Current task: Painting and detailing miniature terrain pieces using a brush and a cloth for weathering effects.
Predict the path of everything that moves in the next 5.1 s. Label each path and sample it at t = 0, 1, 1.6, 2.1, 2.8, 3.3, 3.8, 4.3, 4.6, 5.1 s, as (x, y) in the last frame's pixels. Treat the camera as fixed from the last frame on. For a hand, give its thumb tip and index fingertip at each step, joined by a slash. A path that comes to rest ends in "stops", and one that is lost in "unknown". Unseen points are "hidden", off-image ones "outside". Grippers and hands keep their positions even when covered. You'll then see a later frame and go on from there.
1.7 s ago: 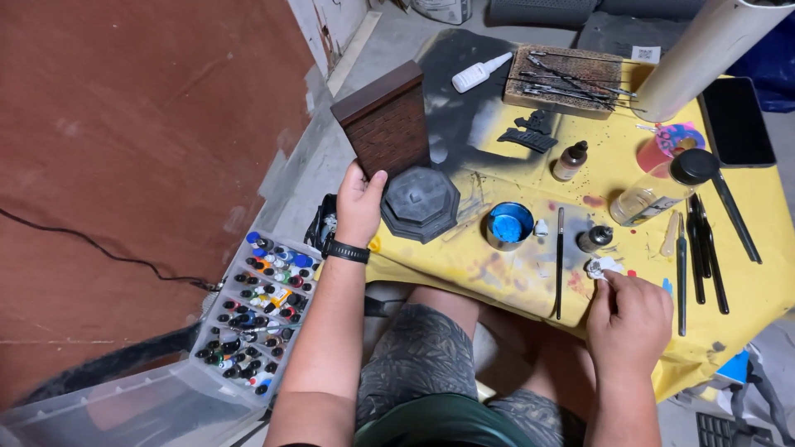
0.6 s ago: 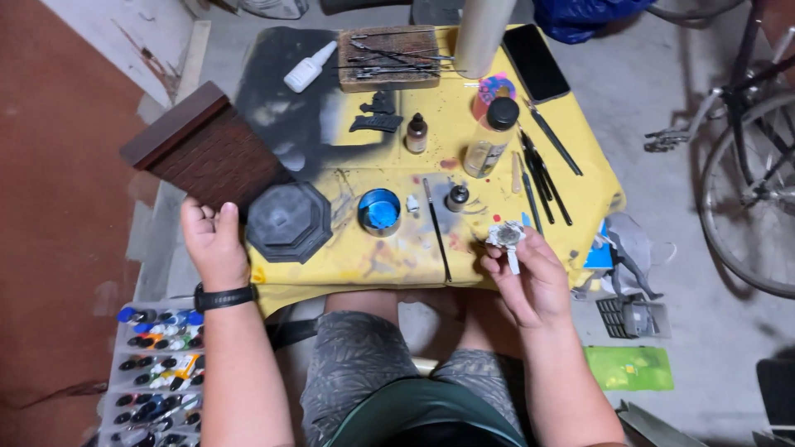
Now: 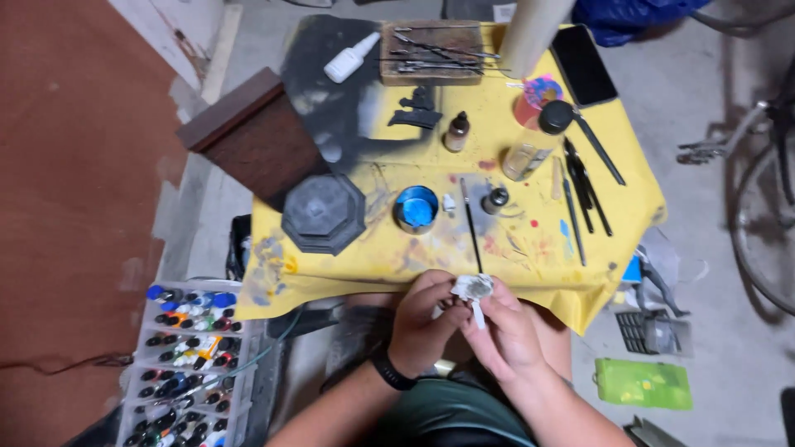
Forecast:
crumpled white cloth: (472, 289) (387, 245) (381, 228) (386, 219) (388, 217) (397, 228) (397, 237) (390, 240) (393, 244) (415, 254)
black-handled paintbrush: (471, 226) (472, 222) (462, 213) (441, 211) (443, 203) (474, 224) (471, 231) (515, 244) (485, 227) (478, 220)
left hand: (466, 306)/(468, 298) (383, 251)/(383, 249) (384, 239)/(370, 236) (383, 229)/(376, 228) (383, 227)/(372, 219) (397, 240)/(383, 220) (400, 246)/(390, 231) (391, 247)/(386, 236) (396, 251)/(388, 241) (422, 264)/(412, 256)
right hand: (485, 296)/(477, 291) (476, 280)/(470, 263) (489, 218)/(483, 212) (459, 208)/(448, 207) (460, 175)/(455, 182) (505, 216)/(492, 221) (506, 227)/(490, 231) (546, 261)/(535, 254) (494, 272)/(491, 260) (474, 284)/(478, 256)

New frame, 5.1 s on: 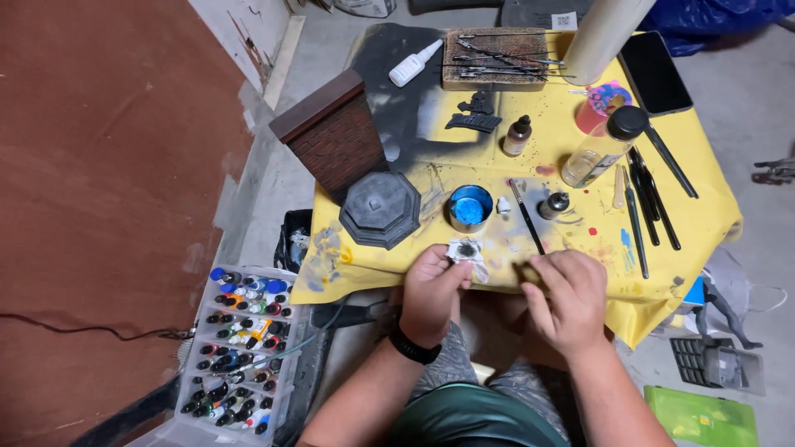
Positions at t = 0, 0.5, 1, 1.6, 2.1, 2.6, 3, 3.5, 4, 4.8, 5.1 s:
miniature brick wall with gray octagonal base: (347, 153) (347, 153) (347, 153) (345, 230) (413, 368) (430, 380) (439, 380) (444, 382) (446, 389) (460, 390) (460, 400)
crumpled white cloth: (466, 252) (488, 266) (538, 275) (536, 282) (491, 338) (509, 355) (542, 358) (527, 365) (535, 372) (488, 360) (453, 340)
left hand: (472, 262)/(462, 254) (496, 275)/(483, 273) (332, 217)/(291, 200) (328, 223)/(330, 207) (389, 363)/(399, 347) (406, 377)/(418, 359) (414, 378)/(424, 359) (415, 377)/(430, 357) (418, 382)/(433, 367) (434, 387)/(438, 378) (439, 389)/(446, 379)
right hand: (526, 286)/(532, 258) (507, 283)/(504, 265) (552, 282)/(551, 272) (552, 282)/(555, 272) (492, 348)/(492, 337) (512, 365)/(512, 353) (546, 370)/(548, 360) (525, 378)/(527, 371) (530, 388)/(535, 379) (486, 381)/(490, 371) (448, 357)/(450, 345)

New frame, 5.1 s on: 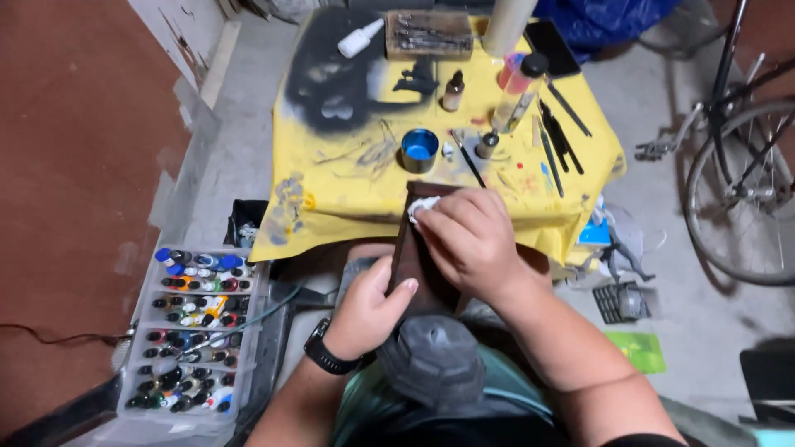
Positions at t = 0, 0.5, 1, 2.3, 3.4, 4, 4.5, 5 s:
miniature brick wall with gray octagonal base: (431, 279) (430, 275) (431, 278) (430, 275) (429, 276) (426, 268) (412, 261) (407, 267)
crumpled white cloth: (422, 209) (475, 213) (426, 228) (434, 247) (438, 248) (458, 233) (470, 225) (426, 248)
left hand: (412, 275)/(417, 267) (407, 276)/(417, 263) (411, 276)/(420, 266) (411, 276)/(419, 254) (410, 272)/(419, 258) (403, 269)/(411, 251) (385, 267)/(392, 246) (384, 273)/(389, 243)
right hand: (419, 224)/(420, 214) (479, 229)/(475, 217) (426, 247)/(424, 236) (434, 272)/(431, 256) (434, 266)/(433, 261) (454, 249)/(452, 241) (474, 239)/(472, 222) (428, 259)/(427, 253)

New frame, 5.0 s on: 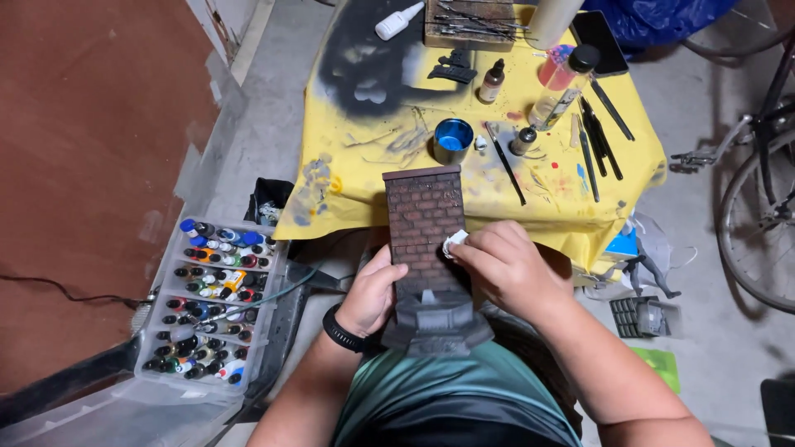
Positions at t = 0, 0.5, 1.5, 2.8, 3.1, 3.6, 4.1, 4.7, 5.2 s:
miniature brick wall with gray octagonal base: (430, 261) (444, 271) (447, 272) (443, 259) (446, 255) (441, 248) (444, 247) stops
crumpled white cloth: (455, 243) (438, 248) (459, 247) (469, 256) (478, 259) (479, 242) (472, 248) (435, 260) (427, 266)
left hand: (407, 264)/(414, 234) (414, 278)/(427, 246) (418, 282)/(432, 241) (419, 281)/(426, 247) (420, 276)/(427, 237) (414, 278)/(419, 240) (415, 273)/(423, 235) (414, 254)/(426, 234) (409, 256)/(425, 231)
right hand: (457, 255)/(456, 249) (439, 259)/(441, 253) (460, 264)/(459, 255) (474, 277)/(467, 265) (482, 282)/(476, 269) (483, 255)/(488, 237) (478, 260)/(476, 253) (442, 274)/(441, 270) (436, 281)/(435, 278)

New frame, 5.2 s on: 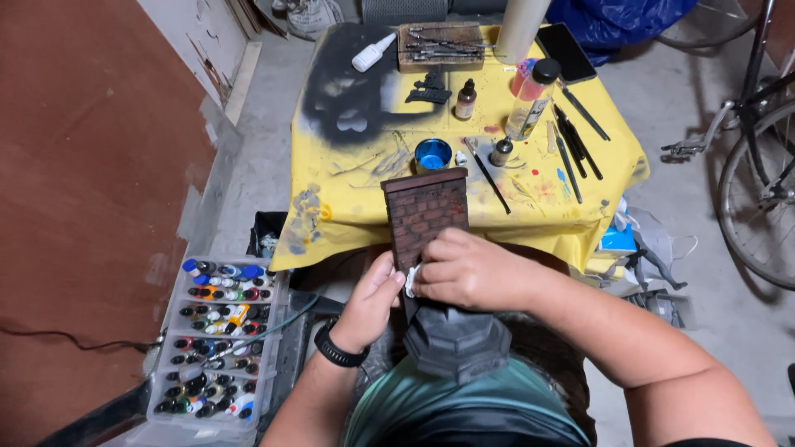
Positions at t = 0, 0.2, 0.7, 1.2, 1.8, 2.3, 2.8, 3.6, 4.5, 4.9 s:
miniature brick wall with gray octagonal base: (435, 258) (431, 261) (434, 258) (418, 259) (389, 253) (303, 212) (309, 136) (332, 128) (324, 121) (318, 122)
crumpled white cloth: (412, 281) (427, 277) (459, 264) (449, 241) (443, 210) (457, 187) (448, 181) stops
left hand: (399, 273)/(412, 247) (395, 272)/(408, 247) (400, 273)/(410, 257) (387, 285)/(388, 257) (360, 286)/(353, 261) (288, 252)/(283, 242) (292, 170)/(277, 154) (327, 158)/(313, 135) (315, 145)/(306, 128) (306, 146)/(301, 141)
right hand: (419, 295)/(420, 292) (429, 289)/(433, 288) (464, 280)/(461, 274) (460, 259)/(458, 246) (458, 222)/(455, 214) (467, 198)/(468, 195) (464, 194)/(466, 187) (446, 260)/(454, 275) (467, 273)/(462, 272) (466, 274)/(458, 274)

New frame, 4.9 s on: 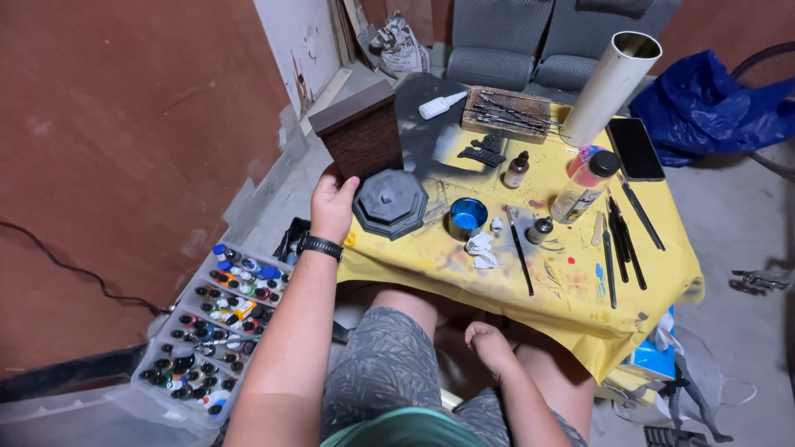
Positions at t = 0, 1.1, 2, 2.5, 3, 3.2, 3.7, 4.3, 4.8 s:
miniature brick wall with gray octagonal base: (373, 159) (359, 146) (369, 155) (375, 160) stops
crumpled white cloth: (481, 251) (481, 251) (481, 249) (443, 246) (381, 194) (381, 194) (388, 185) (400, 177) (388, 188)
right hand: (476, 346)/(468, 343) (470, 333)/(473, 345) (479, 260)/(486, 244) (427, 252)/(424, 244) (369, 196)/(371, 200) (365, 200)/(370, 202) (376, 191)/(380, 190) (389, 179)/(390, 174) (375, 188)/(376, 184)

